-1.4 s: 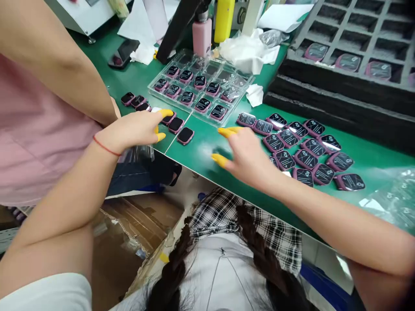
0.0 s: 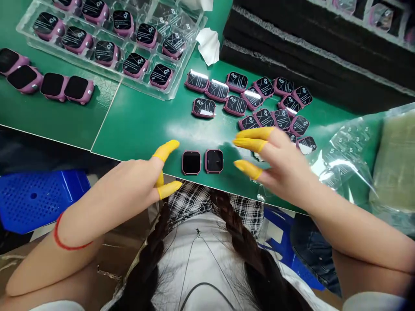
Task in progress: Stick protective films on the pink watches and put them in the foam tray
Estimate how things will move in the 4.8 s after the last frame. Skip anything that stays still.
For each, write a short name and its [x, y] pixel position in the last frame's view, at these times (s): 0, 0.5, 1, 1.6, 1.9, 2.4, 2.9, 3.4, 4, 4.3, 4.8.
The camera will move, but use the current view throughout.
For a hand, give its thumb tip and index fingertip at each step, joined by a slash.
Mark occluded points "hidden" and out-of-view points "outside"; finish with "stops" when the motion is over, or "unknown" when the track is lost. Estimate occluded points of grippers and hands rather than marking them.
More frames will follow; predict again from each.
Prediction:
clear printed protective film: hidden hidden hidden [214, 191] [224, 158] [216, 160] stops
clear plastic backing sheet: [117, 165] [159, 180] [205, 196] [205, 197] [211, 203] [208, 207] [206, 200] [206, 199] [205, 199] [205, 203] [197, 214]
left hand: [175, 182]/[173, 161] [188, 183]/[182, 149] [187, 199]/[179, 159] [206, 206]/[188, 160] [202, 210]/[207, 182] [207, 196]/[219, 190] [207, 195]/[220, 178] [207, 191]/[218, 169] [205, 189]/[216, 166] [207, 192]/[216, 176] [200, 205]/[206, 201]
right hand: [236, 166]/[231, 147] [255, 154]/[258, 154] [249, 161]/[241, 155] [220, 188]/[221, 192] [230, 151]/[236, 156] [222, 149]/[227, 156] [222, 150]/[227, 156] [222, 149]/[227, 155] [222, 149]/[226, 155] [228, 143]/[228, 149] [228, 173]/[225, 144]

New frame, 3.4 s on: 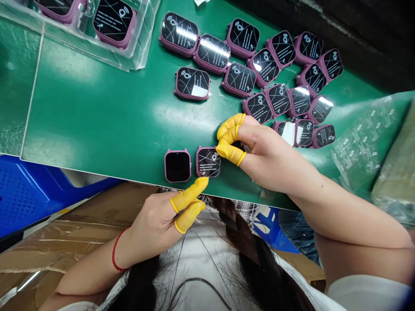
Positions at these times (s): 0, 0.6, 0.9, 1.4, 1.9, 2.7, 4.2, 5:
clear plastic backing sheet: [196, 220] [196, 220] [195, 224] [187, 236] [181, 243] outside [180, 228] [185, 225]
left hand: [199, 205]/[213, 178] [197, 201]/[211, 174] [198, 205]/[211, 186] [190, 223]/[198, 217] [183, 224]/[194, 216] outside [163, 226]/[167, 200] [176, 221]/[187, 199]
right hand: [219, 147]/[225, 157] [219, 148]/[224, 156] [228, 142]/[227, 150] [226, 180]/[223, 142] [214, 181]/[213, 134] outside [191, 169]/[206, 174] [176, 155]/[196, 167]

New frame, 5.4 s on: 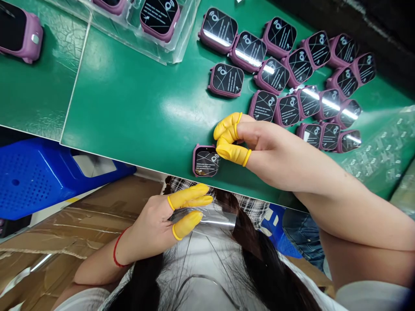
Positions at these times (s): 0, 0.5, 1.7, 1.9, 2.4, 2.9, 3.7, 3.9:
pink watch: [206, 161] [206, 161] [206, 161] [206, 161] [206, 161] [206, 161] [204, 162] [208, 172]
clear plastic backing sheet: [211, 219] [211, 219] [208, 216] [208, 216] [207, 213] [203, 213] [195, 214] [200, 217]
left hand: [199, 215]/[210, 191] [197, 214]/[213, 187] [195, 207]/[204, 189] [194, 210]/[204, 181] [191, 204]/[202, 196] [191, 190]/[185, 165] [202, 179]/[200, 145] [207, 189]/[202, 153]
right hand: [215, 150]/[230, 163] [213, 149]/[229, 163] [215, 151]/[224, 161] [215, 152]/[223, 160] [227, 137]/[220, 140] [231, 140]/[220, 142] [213, 178]/[207, 154] [220, 201]/[215, 170]

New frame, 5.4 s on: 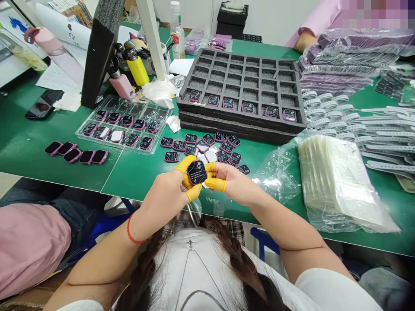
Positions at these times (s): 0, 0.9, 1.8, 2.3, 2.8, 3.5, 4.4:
pink watch: [196, 173] [200, 163] [213, 172] [209, 171] [201, 165] hidden [249, 94]
clear plastic backing sheet: [193, 210] [200, 199] [207, 211] [204, 208] [199, 203] hidden hidden
left hand: [197, 185]/[195, 162] [202, 175]/[196, 152] [207, 183]/[201, 190] [204, 183]/[199, 184] [201, 178]/[193, 157] [199, 168]/[192, 143] [173, 163]/[171, 149]
right hand: [199, 187]/[202, 179] [206, 175]/[203, 166] [211, 161]/[214, 167] [209, 163]/[210, 167] [204, 175]/[204, 175] unknown

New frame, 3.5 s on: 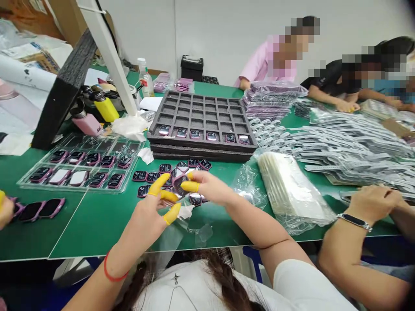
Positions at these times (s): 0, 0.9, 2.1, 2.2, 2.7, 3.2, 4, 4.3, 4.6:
pink watch: hidden [166, 195] [166, 195] [166, 195] [166, 195] [166, 196] [175, 197] stops
pink watch: [144, 191] [148, 192] [179, 187] [178, 187] [204, 143] [214, 136] [225, 128] stops
left hand: [173, 203]/[164, 178] [148, 198]/[145, 184] [184, 192]/[179, 174] [184, 192]/[178, 174] [171, 198]/[165, 173] [168, 203]/[165, 188] [176, 206]/[174, 188] stops

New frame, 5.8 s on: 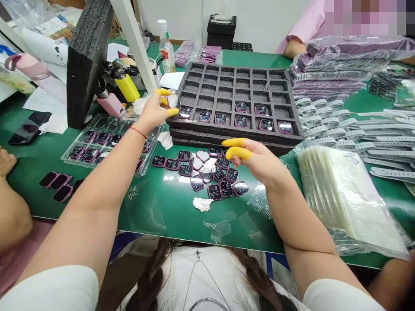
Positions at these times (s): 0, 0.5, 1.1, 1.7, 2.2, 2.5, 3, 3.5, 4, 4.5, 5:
pink watch: [197, 182] [197, 182] [198, 184] [247, 124] [278, 114] stops
pink watch: [171, 101] [188, 100] stops
pink watch: [206, 175] [206, 175] [206, 175] [206, 175] [206, 175] [206, 176] [210, 179] [210, 178] [211, 180] stops
left hand: [180, 111]/[173, 95] [195, 122]/[192, 110] [199, 190]/[195, 177] [201, 185]/[202, 168] [207, 184]/[202, 170] [207, 182]/[203, 169] [210, 187]/[208, 169] [211, 185]/[209, 168] [212, 186]/[210, 169] [213, 186]/[210, 169] [213, 190]/[209, 170]
right hand: [228, 154]/[222, 145] [248, 142]/[239, 141] [223, 165]/[218, 166] [247, 123]/[248, 123] [284, 110]/[287, 102] [229, 149]/[225, 148] [207, 175]/[205, 174] [209, 165]/[206, 171] [209, 167]/[207, 171] [210, 171]/[206, 171] [211, 168]/[210, 175]

